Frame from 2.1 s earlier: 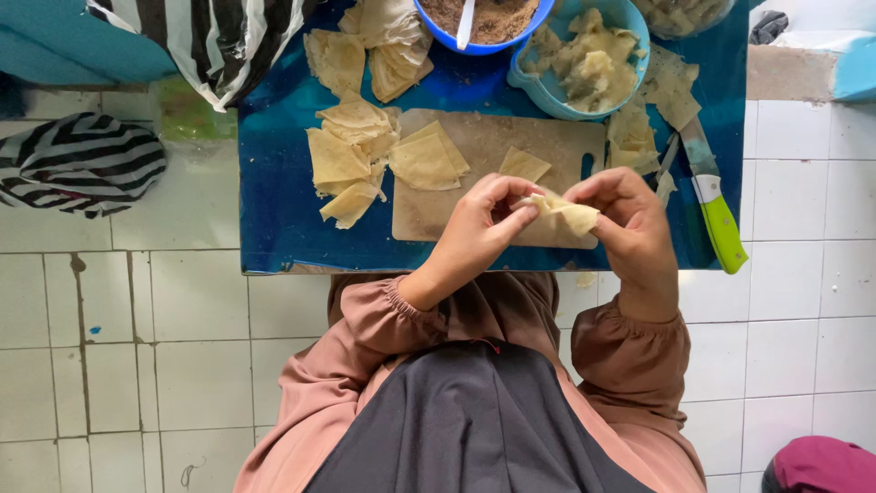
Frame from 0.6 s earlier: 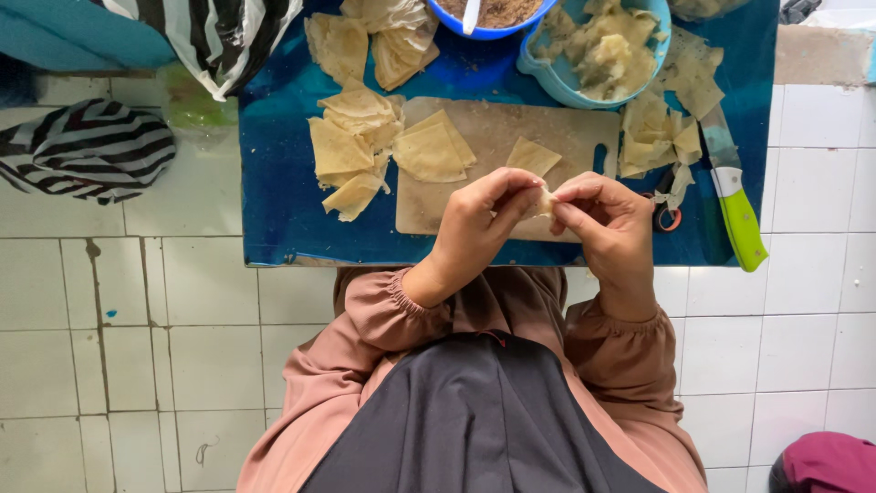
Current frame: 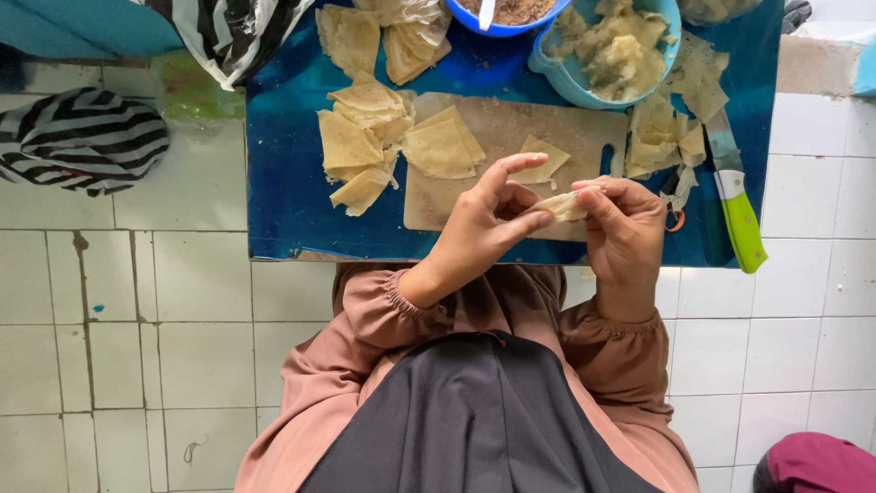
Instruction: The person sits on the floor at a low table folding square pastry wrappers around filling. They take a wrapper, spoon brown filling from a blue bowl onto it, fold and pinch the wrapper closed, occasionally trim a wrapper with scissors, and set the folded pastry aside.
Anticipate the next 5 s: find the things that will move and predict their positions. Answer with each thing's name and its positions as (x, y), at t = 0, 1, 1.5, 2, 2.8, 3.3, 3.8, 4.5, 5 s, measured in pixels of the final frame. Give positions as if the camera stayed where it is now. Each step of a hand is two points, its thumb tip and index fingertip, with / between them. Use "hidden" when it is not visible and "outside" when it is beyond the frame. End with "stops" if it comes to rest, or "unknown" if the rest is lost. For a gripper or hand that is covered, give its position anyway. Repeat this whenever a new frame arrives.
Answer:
torn pastry wrapper piece: (560, 207) (546, 219) (541, 176) (543, 176) (540, 172) (539, 172) (538, 175) (539, 171) (528, 177)
left hand: (546, 220)/(541, 157) (539, 220)/(538, 210) (527, 170)/(509, 166) (513, 152)/(515, 145) (510, 161)/(509, 149) (506, 164)/(505, 156) (506, 171)/(504, 163) (517, 168)/(505, 164) (503, 171)/(501, 165)
right hand: (592, 192)/(589, 184) (559, 219)/(559, 213) (560, 163)/(574, 145) (564, 165)/(566, 160) (600, 107)/(614, 100) (578, 166)/(551, 126) (572, 172)/(539, 131) (593, 104)/(605, 93) (558, 180)/(533, 146)

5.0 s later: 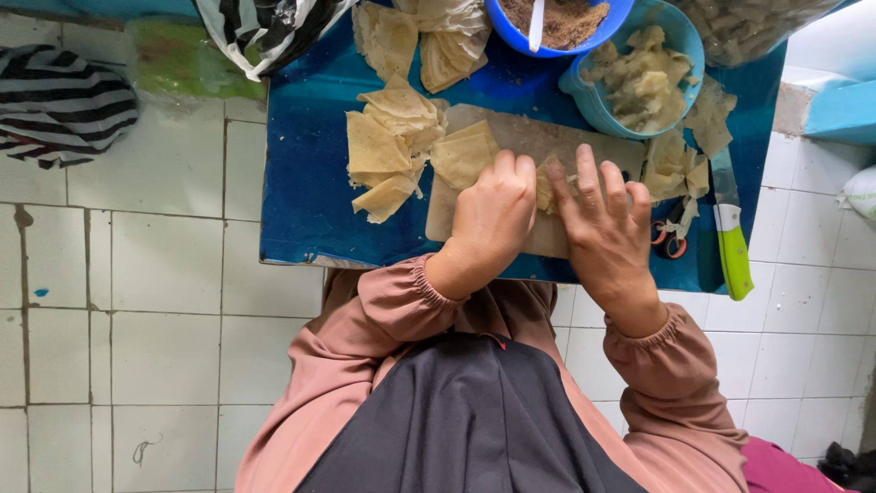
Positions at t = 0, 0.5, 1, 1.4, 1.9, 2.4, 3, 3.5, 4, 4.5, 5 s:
white plastic spoon: (537, 21) (537, 21) outside outside (664, 64) (606, 216) (622, 84) (571, 19) stops
left hand: (522, 187)/(521, 181) (523, 188)/(525, 180) (526, 190)/(525, 184) (525, 189)/(525, 182) (533, 189)/(522, 181) (530, 180)/(517, 175) (548, 184)/(535, 182) (547, 188)/(537, 182) (540, 191)/(548, 178) (532, 220)/(539, 188) (534, 179)/(536, 175)
right hand: (577, 201)/(556, 166) (629, 158)/(621, 132) outside outside (737, 57)/(716, 56) (635, 234)/(632, 223) (625, 128)/(636, 115) (572, 188)/(588, 190) (563, 193)/(570, 185) (560, 202)/(561, 188) (552, 193)/(561, 190)

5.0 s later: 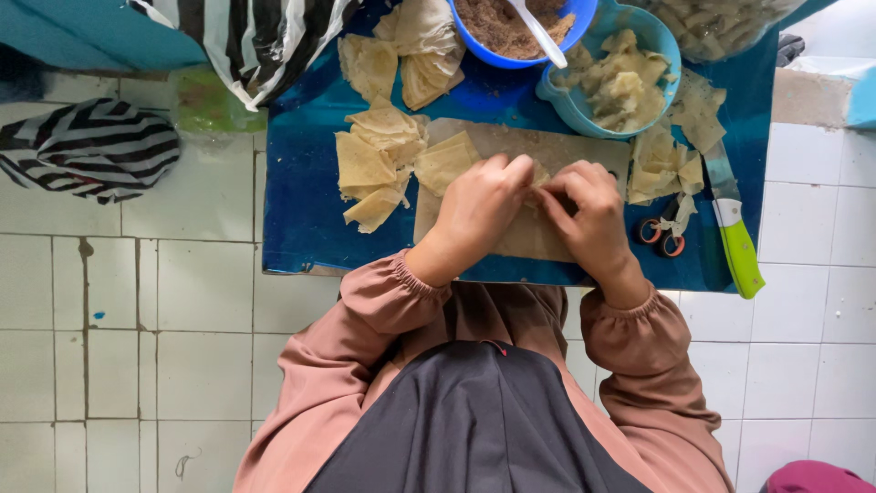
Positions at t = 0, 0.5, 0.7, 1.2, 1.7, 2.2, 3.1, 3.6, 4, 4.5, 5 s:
left hand: (520, 185)/(521, 181) (523, 208)/(513, 199) (522, 194)/(518, 190) (514, 194)/(516, 190) (519, 196)/(523, 186) (518, 198)/(527, 185) (515, 196)/(518, 190) (522, 179)/(513, 177) (517, 190)/(524, 181) (530, 174)/(519, 164) (523, 182)/(526, 175)
right hand: (539, 197)/(546, 193) (543, 211)/(537, 192) (538, 190)/(543, 184) (554, 199)/(546, 187) (552, 197)/(547, 185) (547, 200)/(553, 181) (543, 199)/(541, 185) (541, 187)/(546, 177) (540, 190)/(541, 176) (541, 184)/(546, 173) (546, 186)/(551, 161)

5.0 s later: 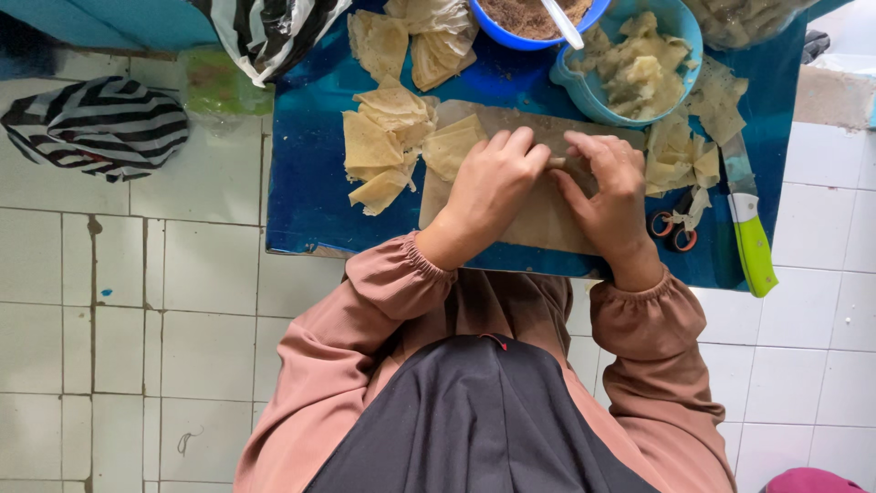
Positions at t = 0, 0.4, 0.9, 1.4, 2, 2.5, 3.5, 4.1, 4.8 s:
triangular pastry wrapper: (556, 162) (551, 146) (549, 128) hidden hidden hidden hidden hidden hidden
small stack of pastry wrappers: (370, 142) (370, 142) (370, 142) (370, 142) (370, 142) (381, 149) (374, 132) (382, 146) (475, 220)
ragged-edged pastry wrapper: hidden hidden hidden hidden hidden hidden hidden (408, 129) (553, 172)
left hand: (532, 169)/(536, 161) (522, 165)/(543, 103) (424, 190)/(393, 140) (421, 198)/(408, 163) (413, 196)/(401, 208) (378, 153)/(365, 131) (338, 131)/(387, 136) (379, 149)/(391, 134) (476, 223)/(480, 210)
right hand: (556, 174)/(563, 148) (553, 161)/(554, 131) (559, 131)/(561, 113) outside (526, 193)/(534, 197) (448, 172)/(438, 154) (388, 151)/(384, 132) (428, 127)/(426, 121) (584, 191)/(573, 175)

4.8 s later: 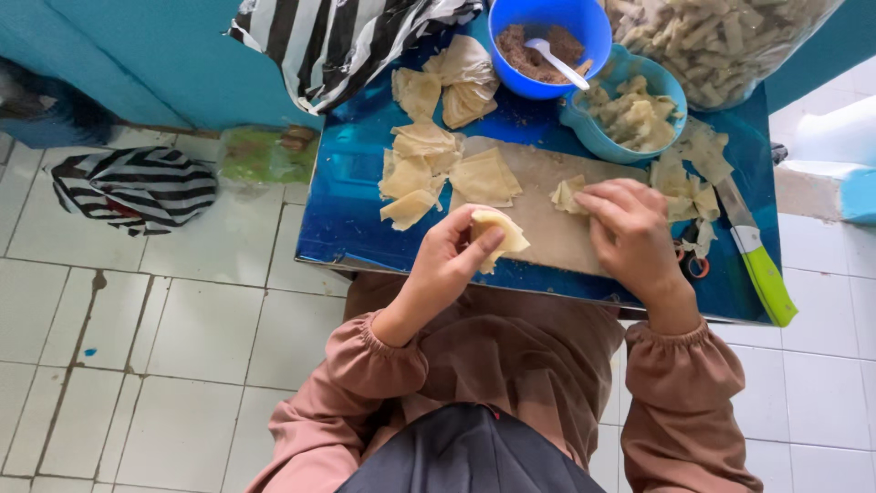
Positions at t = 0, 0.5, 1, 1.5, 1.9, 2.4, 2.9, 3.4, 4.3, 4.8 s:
black and orange scissors: (690, 246) (690, 246) (690, 246) (690, 246) (690, 246) (675, 232) (685, 246) (693, 252) (722, 264) (647, 255)
small stack of pastry wrappers: (498, 233) (515, 236) (511, 241) (506, 213) stops
ragged-edged pastry wrapper: (569, 194) (573, 201) (589, 185) (589, 185) (597, 188) (609, 194) (570, 249) (555, 241) (573, 208) (589, 211)
left hand: (500, 234)/(503, 225) (513, 231)/(515, 219) (507, 239)/(512, 219) (514, 218)/(501, 208) (578, 159)/(576, 145) (618, 182)/(611, 163) (580, 246)/(577, 230) (568, 240)/(574, 225) (574, 207)/(575, 183) (596, 212)/(590, 185)
right hand: (598, 216)/(587, 200) (588, 196)/(594, 191) (616, 171)/(614, 163) (726, 253)/(724, 251) (666, 252)/(686, 243) (665, 243)/(689, 246) (663, 242)/(690, 246) (680, 269)/(711, 257) (689, 289)/(723, 276) (644, 296)/(670, 258)

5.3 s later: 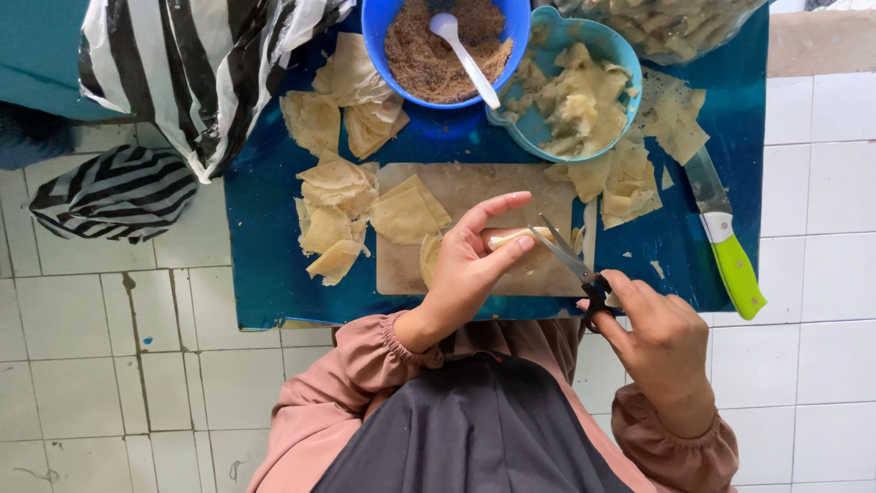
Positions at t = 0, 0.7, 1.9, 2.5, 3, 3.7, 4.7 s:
black and orange scissors: (582, 271) (574, 289) (564, 286) (637, 232) (646, 228) (627, 256) (627, 256)
ragged-edged pastry wrapper: (520, 238) (503, 247) (492, 247) (494, 245) (498, 240) (526, 251) (528, 248)
left hand: (525, 243)/(526, 195) (511, 252)/(510, 185) (505, 255)/(505, 179) (512, 253)/(515, 225) (493, 249)/(494, 239) (516, 236)/(521, 215) (503, 232)/(496, 226)
right hand: (590, 308)/(607, 274) (602, 320)/(612, 285) (594, 312)/(606, 286) (630, 260)/(671, 211) (643, 260)/(704, 183) (642, 209)/(642, 199) (553, 223)/(551, 216)

